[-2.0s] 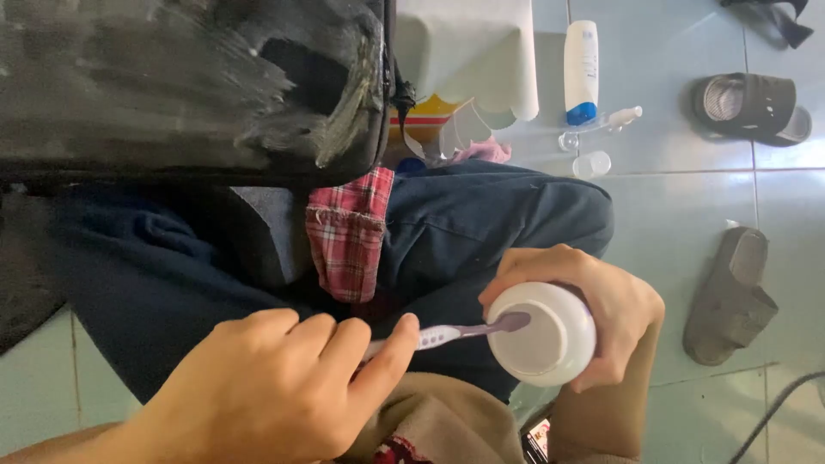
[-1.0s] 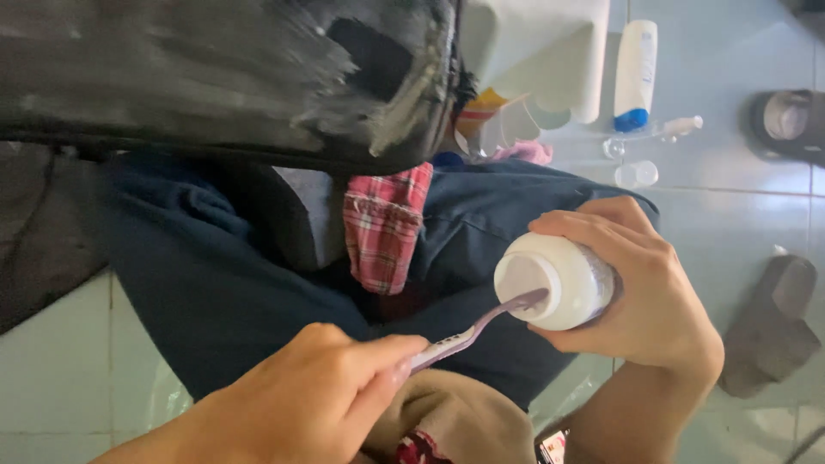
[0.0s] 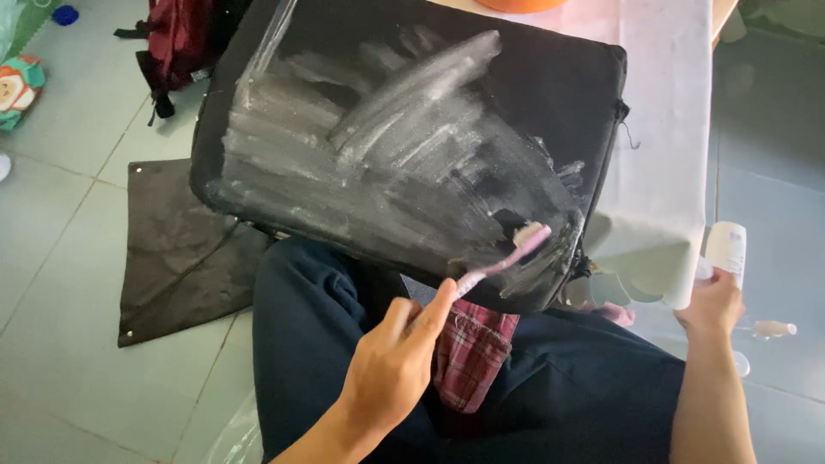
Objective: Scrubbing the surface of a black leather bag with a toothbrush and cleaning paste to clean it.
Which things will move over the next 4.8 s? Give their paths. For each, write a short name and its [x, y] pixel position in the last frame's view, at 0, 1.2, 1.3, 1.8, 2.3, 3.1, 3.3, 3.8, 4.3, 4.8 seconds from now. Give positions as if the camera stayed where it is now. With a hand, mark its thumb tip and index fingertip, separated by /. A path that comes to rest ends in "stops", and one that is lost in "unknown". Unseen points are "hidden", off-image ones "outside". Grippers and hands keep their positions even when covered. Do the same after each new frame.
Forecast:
purple and white toothbrush: [469, 280] [470, 146] [465, 149] outside outside [477, 213] [502, 255] [478, 207] [513, 171] [540, 32]
white jar of cleaning paste: [703, 272] [712, 303] stops
flat black leather bag with paste smears: [406, 142] [408, 139] [407, 126] [457, 156] [453, 143] [461, 146] [455, 130] [462, 132] [460, 126] [459, 138]
left hand: [436, 324]/[449, 281] [436, 174]/[439, 133] [429, 195]/[434, 152] [390, 1]/outside outside [450, 251]/[443, 248] [455, 280]/[452, 265] [421, 261]/[442, 205] [470, 206]/[473, 193] outside
right hand: [691, 279]/[710, 275] [520, 297]/[548, 277] [569, 259]/[514, 267] [618, 278]/[589, 266] [605, 256]/[554, 246] [627, 266]/[566, 257] [620, 259]/[558, 255] [618, 254]/[558, 261] [610, 256]/[551, 268] [599, 256]/[543, 260]

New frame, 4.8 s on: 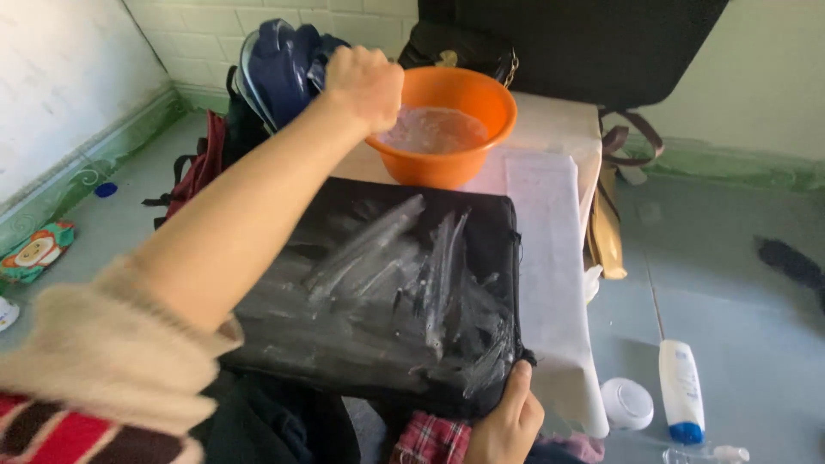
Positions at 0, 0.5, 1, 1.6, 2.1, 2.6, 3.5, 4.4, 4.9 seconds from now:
purple and white toothbrush: [420, 212] [420, 123] [418, 269] [390, 304] [399, 312] [409, 323] [383, 341] [399, 294] [422, 282]
flat black leather bag with paste smears: [367, 290] [363, 293] [366, 295] [362, 288] [373, 287] [362, 308] [362, 316] [370, 319] [376, 323]
left hand: [373, 95]/[370, 94] [399, 121]/[400, 146] [384, 274]/[383, 275] [348, 306]/[369, 305] [355, 324]/[385, 307] [358, 327]/[382, 320] [336, 335]/[364, 334] [359, 288]/[385, 289] [392, 286]/[398, 281]
right hand: [526, 371]/[484, 381] [532, 373]/[494, 377] [540, 370]/[502, 366] [539, 371]/[501, 368] [545, 372]/[504, 367] [550, 369]/[519, 357] [569, 377]/[541, 370] [575, 377]/[553, 375] [578, 381]/[552, 373]

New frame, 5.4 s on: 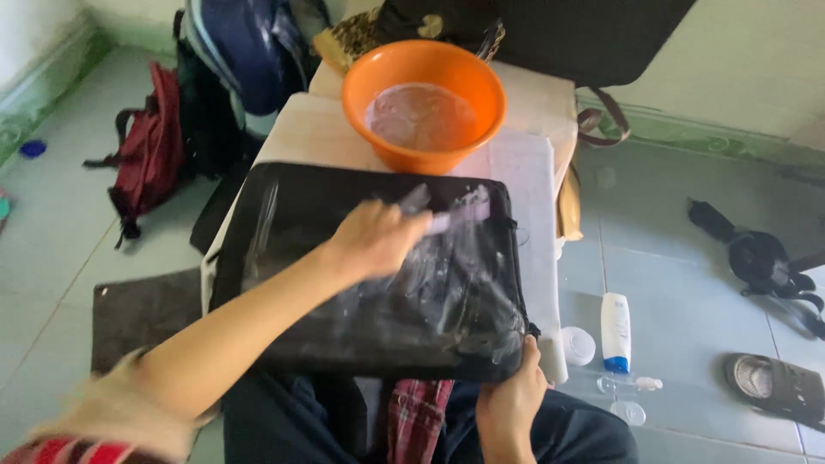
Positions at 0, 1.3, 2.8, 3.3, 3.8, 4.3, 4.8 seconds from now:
purple and white toothbrush: [438, 223] [461, 249] [479, 303] [466, 229] [454, 229] [445, 277] [439, 326]
flat black leather bag with paste smears: [371, 273] [339, 255] [379, 322] [388, 305] [383, 299] [387, 302] [389, 311]
left hand: [414, 233]/[417, 221] [446, 278]/[444, 273] [451, 306]/[458, 302] [441, 240]/[450, 229] [426, 239]/[438, 227] [412, 284]/[424, 276] [401, 338]/[431, 310]
right hand: [535, 342]/[512, 333] [474, 357]/[437, 357] [559, 318]/[542, 340] [565, 308]/[548, 330] [563, 308]/[545, 326] [561, 309]/[546, 332] [567, 313]/[546, 327]

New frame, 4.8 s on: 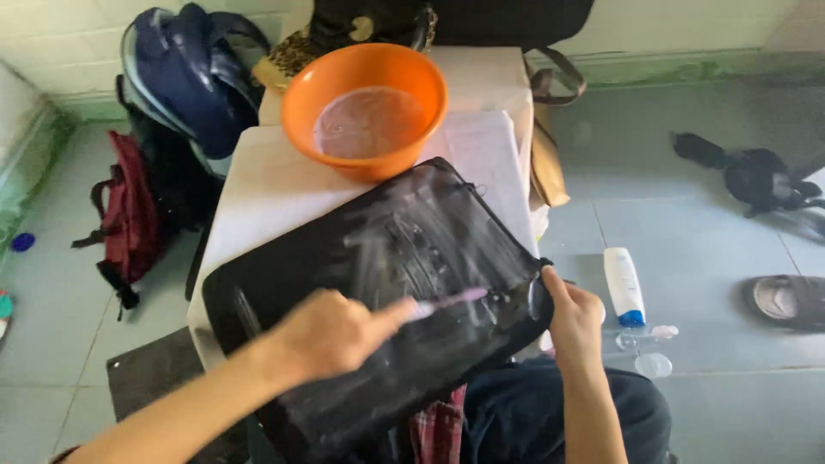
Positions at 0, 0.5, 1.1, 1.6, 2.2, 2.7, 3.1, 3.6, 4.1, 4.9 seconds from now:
purple and white toothbrush: [423, 309] [407, 291] [342, 257] [314, 299] [378, 329] [426, 329] [455, 316] [481, 319] [494, 307] [467, 332]
flat black leather bag with paste smears: [380, 303] [393, 268] [400, 280] [422, 273] [416, 279] [394, 270] [387, 275] [380, 270] [367, 271] [373, 269]
left hand: [386, 328]/[412, 295] [372, 307]/[407, 283] [320, 279]/[339, 248] [291, 318]/[298, 288] [344, 344]/[375, 315] [384, 355]/[416, 317] [429, 328]/[444, 306] [444, 337]/[471, 303] [459, 332]/[482, 295] [424, 363]/[447, 321]
right hand: [553, 272]/[537, 290] [563, 258]/[552, 281] [567, 263]/[562, 283] [583, 265]/[575, 273] [577, 268]/[569, 274] [541, 333]/[517, 318] [514, 336]/[488, 329] [509, 337]/[484, 323] [502, 338]/[478, 335] [503, 342]/[479, 337]

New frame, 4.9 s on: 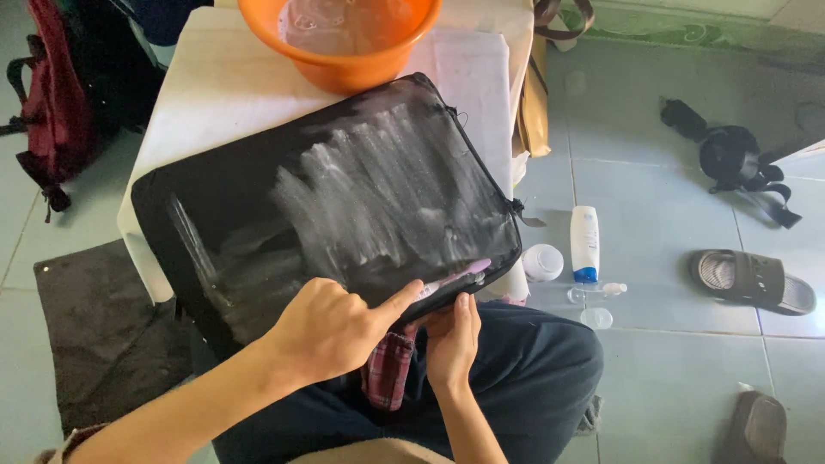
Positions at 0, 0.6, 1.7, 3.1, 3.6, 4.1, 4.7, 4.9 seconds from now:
purple and white toothbrush: [429, 287] [428, 290] [246, 276] [249, 282] [250, 265] [248, 304] [148, 281] [171, 317]
flat black leather bag with paste smears: [329, 217] [314, 212] [335, 226] [348, 220] [368, 214] [374, 204] [369, 205] [363, 206]
left hand: [382, 319]/[408, 276] [385, 322]/[407, 272] [217, 312]/[216, 273] [242, 321]/[232, 302] [245, 312]/[227, 283] [231, 350]/[231, 309] [122, 317]/[120, 280] [154, 358]/[140, 320]
right hand: [465, 297]/[440, 292] [460, 291]/[436, 288] [462, 292]/[435, 293] [305, 328]/[295, 325] [316, 328]/[315, 303] [329, 324]/[320, 298] [319, 308]/[315, 311] [313, 314]/[312, 303]

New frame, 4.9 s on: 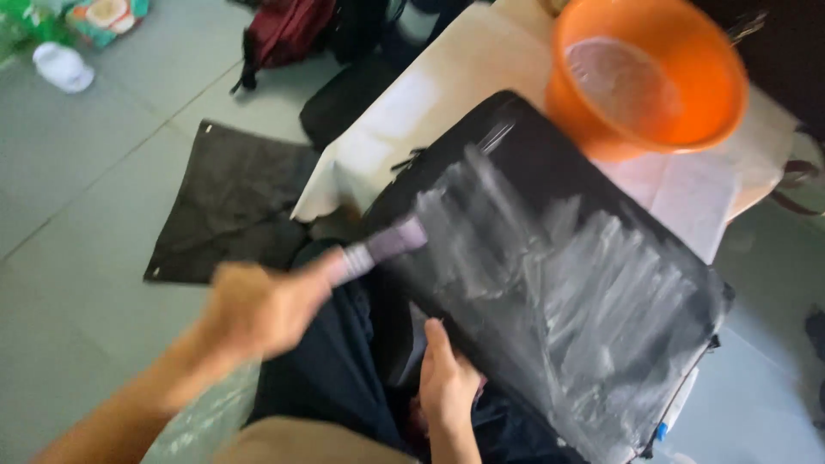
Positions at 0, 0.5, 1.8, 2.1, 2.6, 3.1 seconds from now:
purple and white toothbrush: [353, 262] [410, 290] [679, 329] [694, 319] [618, 284] [621, 286]
flat black leather bag with paste smears: [539, 271] [547, 276] [521, 247] [537, 256] [553, 294] [570, 299]
left hand: [319, 285]/[334, 249] [378, 324]/[392, 291] [418, 283]/[437, 287] [473, 319]/[482, 322] [517, 390]/[520, 382] [533, 403]/[544, 389]
right hand: [436, 328]/[434, 315] [434, 336]/[450, 292] [661, 372]/[739, 333] [698, 365]/[711, 344] [640, 346]/[649, 307] [602, 364]/[612, 344]

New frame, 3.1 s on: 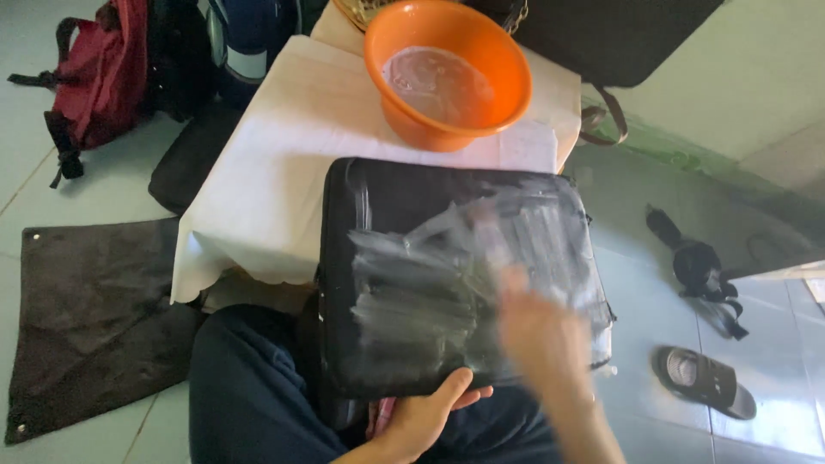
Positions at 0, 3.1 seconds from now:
purple and white toothbrush: [495, 250] [481, 235]
flat black leather bag with paste smears: [462, 277] [444, 277]
left hand: [462, 379]/[470, 361] [446, 375]/[449, 360]
right hand: [503, 319]/[507, 299] [493, 265]/[495, 265]

